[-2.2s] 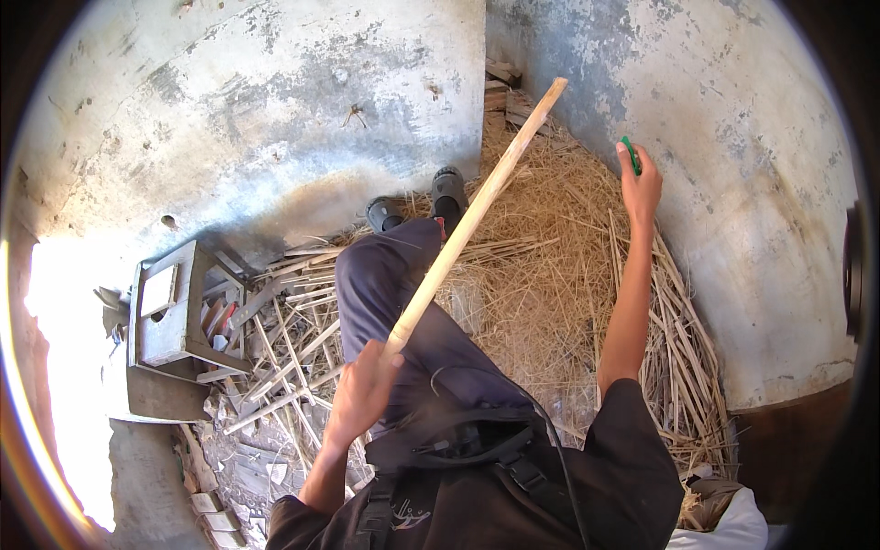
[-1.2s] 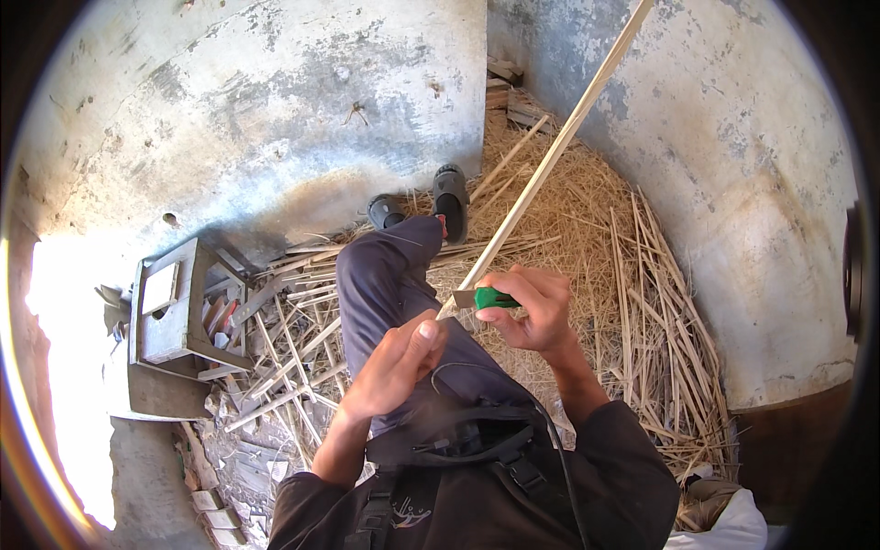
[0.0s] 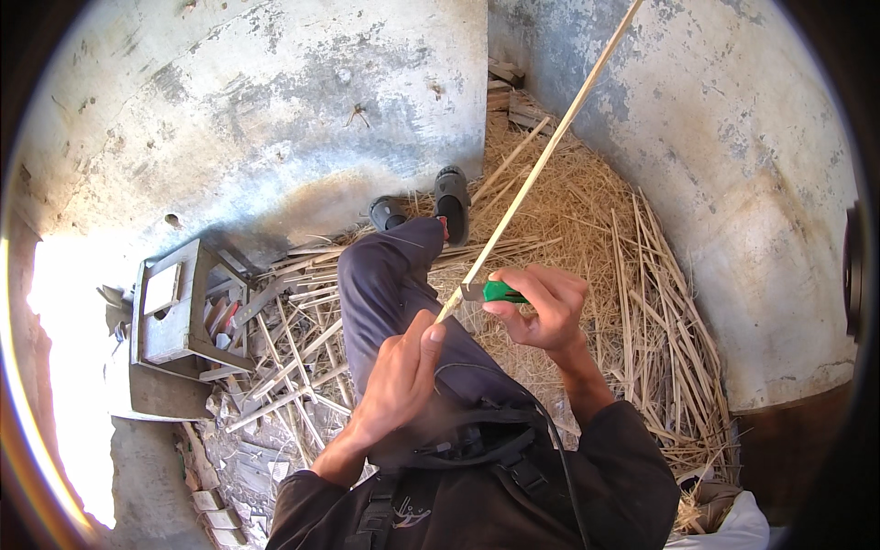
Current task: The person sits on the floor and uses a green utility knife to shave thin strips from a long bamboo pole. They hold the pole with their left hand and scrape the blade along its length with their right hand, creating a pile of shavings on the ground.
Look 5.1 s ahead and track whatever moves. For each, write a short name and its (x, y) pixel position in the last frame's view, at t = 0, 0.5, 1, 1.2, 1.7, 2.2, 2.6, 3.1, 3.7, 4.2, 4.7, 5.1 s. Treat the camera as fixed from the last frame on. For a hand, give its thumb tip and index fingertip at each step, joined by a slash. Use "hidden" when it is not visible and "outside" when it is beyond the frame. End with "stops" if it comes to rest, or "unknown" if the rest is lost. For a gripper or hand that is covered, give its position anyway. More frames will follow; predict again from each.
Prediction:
long bamboo strip: (518, 201) (513, 195) (511, 201) (508, 200) (507, 216) (478, 211) (502, 209) (447, 236) (497, 204) (528, 204) (512, 185) (508, 182)
green utility knife: (499, 291) (497, 285) (529, 249) (531, 240) (563, 204) (592, 185) (545, 255) (568, 247) (560, 207) (560, 217) (515, 273) (477, 298)
left hand: (433, 322)/(435, 346) (429, 322)/(427, 343) (422, 338)/(417, 356) (419, 342)/(414, 358) (418, 356)/(412, 371) (390, 354)/(398, 388) (409, 340)/(415, 371) (388, 320)/(387, 336) (405, 320)/(409, 353) (432, 325)/(440, 345) (427, 316)/(432, 337) (425, 313)/(429, 329)
right hand: (479, 303)/(499, 278) (478, 298)/(498, 271) (512, 253)/(526, 236) (515, 241)/(528, 228) (548, 199)/(550, 189) (575, 186)/(580, 182) (539, 265)/(545, 262) (560, 254)/(570, 253) (546, 212)/(553, 211) (516, 225)/(508, 209) (494, 286)/(498, 262) (458, 314)/(471, 286)

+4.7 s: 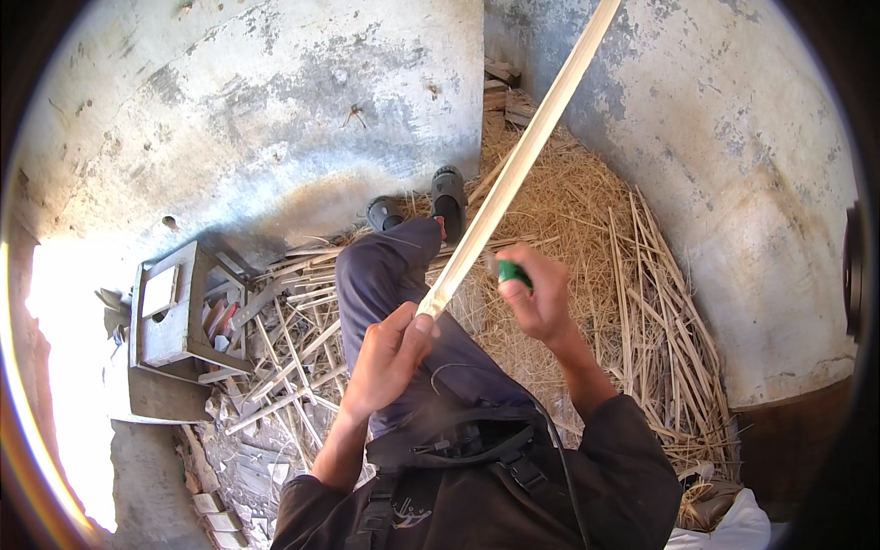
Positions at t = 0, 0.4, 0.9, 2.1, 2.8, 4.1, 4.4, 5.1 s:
long bamboo strip: (509, 184) (505, 181) (504, 180) (494, 180) (512, 200) (520, 218) (539, 213) (537, 222)
green utility knife: (513, 272) (475, 298) (479, 296) (481, 289) (550, 232) (553, 234) (575, 234) (607, 224)
left hand: (425, 317)/(430, 337) (423, 314)/(427, 329) (425, 318)/(426, 334) (416, 321)/(417, 342) (424, 346)/(424, 359) unknown
right hand: (491, 285)/(495, 261) (456, 314)/(468, 286) (462, 310)/(475, 283) (465, 302)/(480, 276) (532, 232)/(514, 220) (510, 238)/(508, 236) (529, 232)/(527, 228) (573, 213)/(579, 186)

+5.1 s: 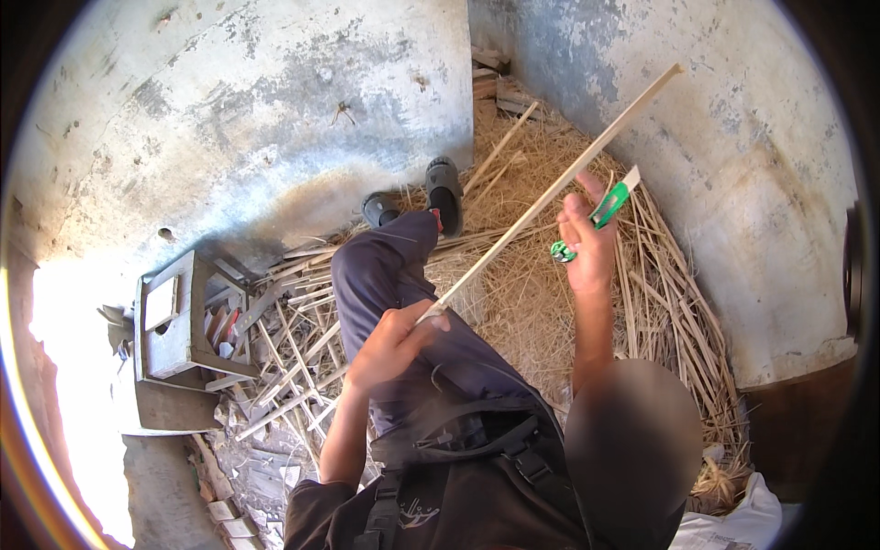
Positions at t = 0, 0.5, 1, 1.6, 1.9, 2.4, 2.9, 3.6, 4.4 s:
long bamboo strip: (533, 210) (465, 169) (488, 174) (502, 170) (502, 170) (499, 170) (500, 181) (501, 201) (499, 173)
green utility knife: (605, 209) (567, 219) (473, 291) (477, 291) (484, 283) (485, 277) (509, 246) (543, 206) (480, 286)
left hand: (438, 316)/(441, 327) (412, 303)/(427, 311) (434, 304)/(447, 312) (441, 310)/(451, 308) (441, 313)/(449, 308) (439, 316)/(441, 322) (434, 324)/(438, 340) (429, 344)/(429, 354) (434, 310)/(445, 307)
right hand: (570, 199)/(574, 171) (538, 224)/(556, 195) (458, 309)/(467, 277) (461, 307)/(471, 278) (467, 297)/(480, 268) (468, 292)/(483, 265) (490, 255)/(502, 234) (526, 205)/(531, 198) (463, 298)/(477, 275)

